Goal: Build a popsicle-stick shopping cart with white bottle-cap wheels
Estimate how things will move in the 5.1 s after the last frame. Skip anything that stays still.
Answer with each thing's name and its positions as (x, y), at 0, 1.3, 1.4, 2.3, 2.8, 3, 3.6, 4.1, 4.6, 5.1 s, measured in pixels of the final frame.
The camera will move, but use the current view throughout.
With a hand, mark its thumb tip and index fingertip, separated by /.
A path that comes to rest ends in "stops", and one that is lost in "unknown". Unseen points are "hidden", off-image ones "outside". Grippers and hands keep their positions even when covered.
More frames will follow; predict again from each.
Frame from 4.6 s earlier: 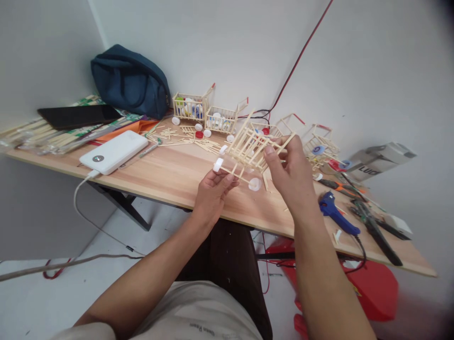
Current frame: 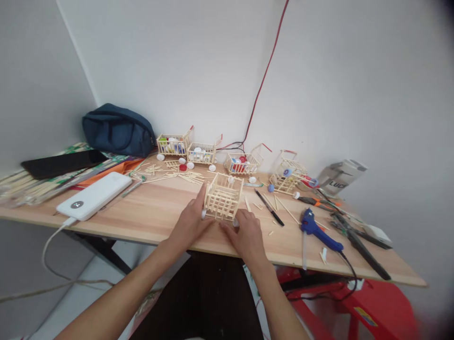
red-handled stick cart holding white and blue caps: (202, 154) (202, 154) (202, 154) (209, 153) (206, 143) (208, 140) (207, 138) (210, 134) (213, 137) (212, 154)
left hand: (211, 217)/(204, 181) (218, 215)/(212, 192) (218, 214)/(209, 191) (218, 153)/(211, 154) (211, 135)/(208, 141) (215, 134)/(209, 140) (208, 124)/(203, 132) (207, 123)/(206, 130) (211, 130)/(209, 135) (212, 154)/(204, 157)

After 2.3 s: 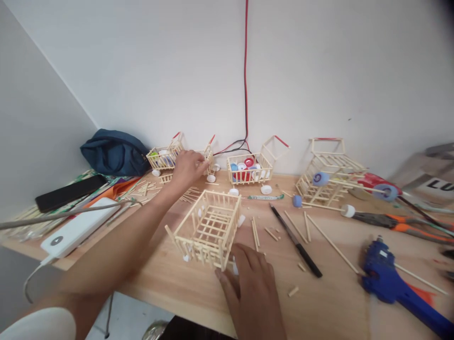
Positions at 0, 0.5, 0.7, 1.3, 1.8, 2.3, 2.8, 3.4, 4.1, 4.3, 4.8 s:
red-handled stick cart holding white and blue caps: (202, 163) (194, 152) (193, 149) (187, 147) (184, 143) (186, 147) (198, 166) (196, 172) (191, 172) stops
left hand: (209, 162)/(203, 164) (193, 142)/(194, 150) (193, 142)/(193, 148) (176, 131)/(177, 142) (165, 131)/(175, 140) (168, 140)/(179, 146) (191, 169)/(187, 172) (179, 172)/(184, 159) (203, 273)/(188, 238) (208, 270)/(191, 250) (206, 267)/(191, 251)
right hand: (225, 269)/(226, 251) (225, 267)/(227, 251) (223, 269)/(226, 251) (226, 269)/(228, 252) (225, 269)/(228, 253) (225, 269)/(228, 255) (224, 268)/(229, 256) (221, 268)/(228, 265) (219, 267)/(230, 270) (219, 267)/(230, 268) (215, 267)/(225, 263)

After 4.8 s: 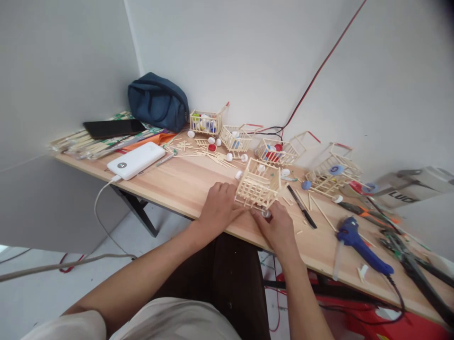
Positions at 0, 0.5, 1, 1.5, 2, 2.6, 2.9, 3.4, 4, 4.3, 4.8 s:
left hand: (244, 208)/(234, 196) (237, 204)/(239, 186) (242, 206)/(240, 189) (241, 204)/(239, 189) (242, 205)/(239, 191) (243, 205)/(240, 191) (243, 204)/(240, 192) (242, 203)/(240, 194) (236, 205)/(238, 183) (238, 198)/(243, 171) (244, 193)/(250, 184)
right hand: (253, 208)/(257, 208) (252, 208)/(256, 204) (254, 208)/(258, 211) (255, 208)/(258, 212) (257, 207)/(261, 215) (257, 207)/(261, 215) (256, 208)/(261, 215) (256, 208)/(260, 215) (253, 209)/(260, 211) (254, 215)/(263, 208) (262, 216)/(266, 213)

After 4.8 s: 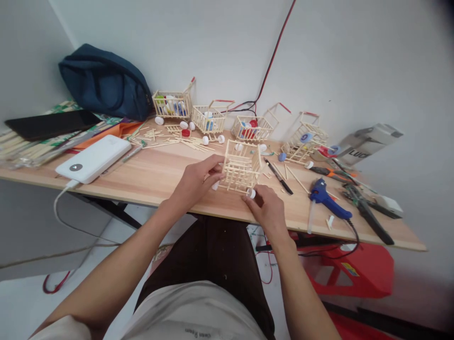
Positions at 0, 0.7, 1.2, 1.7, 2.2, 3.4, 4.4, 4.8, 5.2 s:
left hand: (222, 175)/(227, 165) (228, 177)/(232, 161) (211, 160)/(220, 143) (217, 167)/(222, 153) (218, 155)/(222, 151) (222, 146)/(228, 135) (235, 164)/(232, 163) (193, 104)/(195, 102) (176, 112)/(176, 109)
right hand: (244, 194)/(247, 191) (259, 193)/(263, 178) (269, 164)/(264, 158) (282, 167)/(271, 168) (279, 152)/(267, 156) (285, 136)/(275, 133) (273, 182)/(264, 178) (297, 167)/(286, 179) (297, 179)/(291, 187)

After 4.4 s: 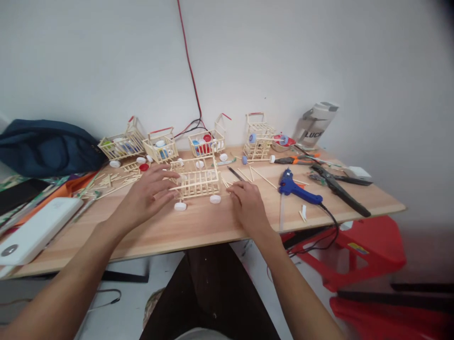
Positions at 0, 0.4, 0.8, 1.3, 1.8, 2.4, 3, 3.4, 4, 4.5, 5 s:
left hand: (177, 193)/(179, 190) (112, 152)/(120, 147) (106, 161)/(110, 156) (114, 161)/(120, 155) (128, 163)/(133, 158) (160, 192)/(167, 176) (164, 186)/(173, 179) (114, 162)/(121, 173) (147, 181)/(156, 177) (145, 183)/(150, 184) (145, 183)/(151, 185)
right hand: (233, 193)/(226, 191) (246, 173)/(245, 186) (244, 187)/(247, 194) (234, 196)/(235, 202) (237, 190)/(238, 201) (218, 198)/(223, 185) (217, 184)/(218, 182) (232, 175)/(233, 191) (236, 175)/(231, 184) stops

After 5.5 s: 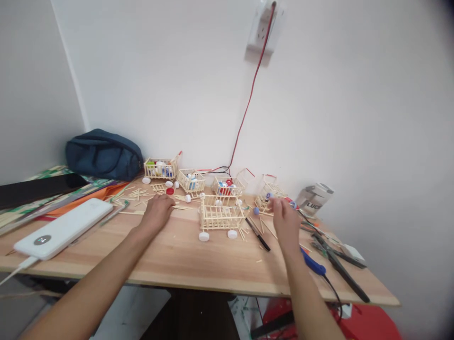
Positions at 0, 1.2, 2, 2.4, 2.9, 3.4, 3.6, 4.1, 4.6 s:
empty stick cart with blue wheels: (270, 198) (278, 191) (269, 197) (266, 195) stops
right hand: (275, 199)/(267, 200) (280, 176)/(286, 179) (283, 192)/(286, 198) (281, 191)/(283, 198) (278, 193)/(282, 199) (281, 194)/(284, 195) (293, 195)/(288, 201) (263, 230)/(257, 245) (266, 230)/(257, 241)

